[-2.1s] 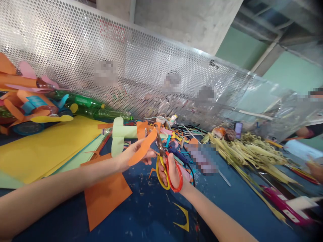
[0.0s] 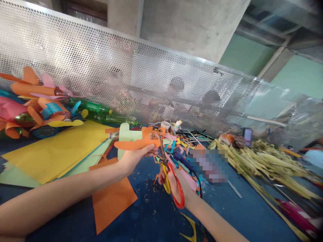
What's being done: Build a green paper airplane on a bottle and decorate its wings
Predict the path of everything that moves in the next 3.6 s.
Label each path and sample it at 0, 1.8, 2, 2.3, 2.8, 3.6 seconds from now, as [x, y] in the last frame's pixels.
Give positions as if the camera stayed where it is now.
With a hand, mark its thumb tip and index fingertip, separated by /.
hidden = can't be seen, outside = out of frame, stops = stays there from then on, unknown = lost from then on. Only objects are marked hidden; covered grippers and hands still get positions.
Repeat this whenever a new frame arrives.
orange paper propeller cutout: [137, 144] [141, 130] [143, 130] [142, 130] [142, 130] [146, 132]
left hand: [154, 145]/[156, 146] [152, 140]/[152, 142] [151, 140]/[152, 143] [151, 139]/[151, 143] [150, 138]/[151, 141] [153, 142]/[151, 150]

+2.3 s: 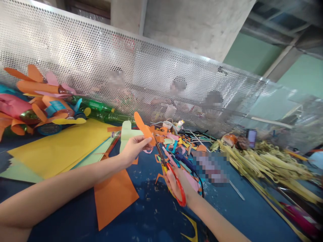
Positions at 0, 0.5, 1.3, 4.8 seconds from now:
orange paper propeller cutout: [144, 129] [144, 129] [148, 131] [151, 135]
left hand: [153, 138]/[153, 142] [152, 137]/[153, 140] [155, 141]/[153, 149] [155, 139]/[156, 146]

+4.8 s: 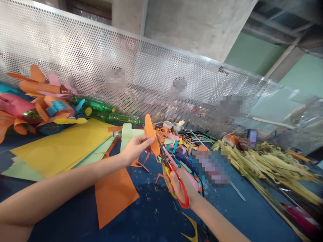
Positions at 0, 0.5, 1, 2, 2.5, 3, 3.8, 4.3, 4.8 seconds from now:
orange paper propeller cutout: [152, 135] [152, 135] [151, 136] [156, 142] [155, 140] [157, 142] [158, 145] stops
left hand: [156, 139]/[156, 146] [156, 139]/[153, 147] [155, 137]/[154, 143] [159, 145]/[155, 154] [158, 144]/[155, 152] [158, 146]/[158, 152] [161, 149]/[157, 156] stops

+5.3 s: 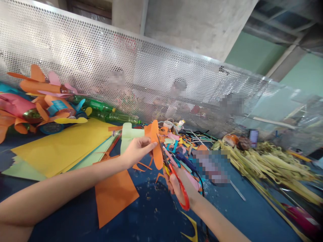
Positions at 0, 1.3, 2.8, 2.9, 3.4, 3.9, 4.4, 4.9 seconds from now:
left hand: [158, 143]/[157, 151] [161, 147]/[159, 154] [161, 149]/[161, 155] [161, 148]/[161, 156] [159, 146]/[158, 156] [158, 145]/[158, 154] [158, 144]/[160, 150] [157, 143]/[157, 151]
right hand: [167, 173]/[172, 182] [167, 176]/[166, 182] unknown

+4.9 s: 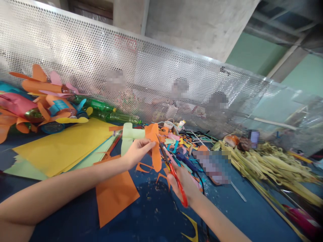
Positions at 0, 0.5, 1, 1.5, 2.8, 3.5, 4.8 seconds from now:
orange paper propeller cutout: [155, 148] [152, 148] [147, 144] [147, 147] [149, 183] stops
red and yellow scissors: [173, 173] [172, 165] [166, 165] [165, 168] stops
pink pen: hidden [169, 155] [170, 156] [170, 157] [166, 170] [156, 169] [173, 158]
dark blue glue gun: [187, 162] [187, 162] [187, 162] [187, 162] [187, 162] [187, 162] [182, 157]
left hand: [158, 143]/[158, 151] [154, 148]/[155, 154] [146, 142]/[147, 148] [150, 150]/[150, 148] [145, 190]/[148, 185] [145, 172]/[148, 171] [144, 181]/[148, 181]
right hand: [163, 173]/[169, 180] [168, 160]/[168, 169] [165, 169]/[171, 169] [177, 162]/[179, 166] [174, 154]/[175, 162] [165, 161]/[168, 166] [183, 160]/[186, 155]

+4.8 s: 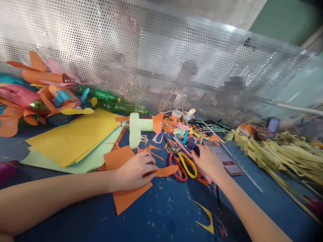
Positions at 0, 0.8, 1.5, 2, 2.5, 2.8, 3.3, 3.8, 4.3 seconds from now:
orange paper propeller cutout: [161, 172] [160, 160] stops
dark blue glue gun: [194, 147] [198, 139] [182, 150] [198, 141] [189, 151] [190, 148] [177, 162] [167, 167] [167, 166]
bottle airplane with light green paper wings: [140, 124] [141, 124] [142, 120] [157, 135] [155, 131] [151, 127] [154, 126] stops
left hand: [156, 172]/[160, 172] [132, 127]/[134, 120] [133, 126]/[135, 118] [151, 158]/[158, 151] [154, 149]/[159, 140] [153, 144]/[153, 136] [154, 147]/[155, 136] [152, 151]/[158, 138] [152, 151]/[159, 138]
right hand: [194, 150]/[197, 145] [197, 145]/[199, 139] [183, 157]/[185, 150] [191, 143]/[191, 141] [180, 152]/[178, 158] [182, 151]/[180, 157] [170, 164]/[172, 165] [165, 169]/[168, 169] [167, 168]/[170, 169]

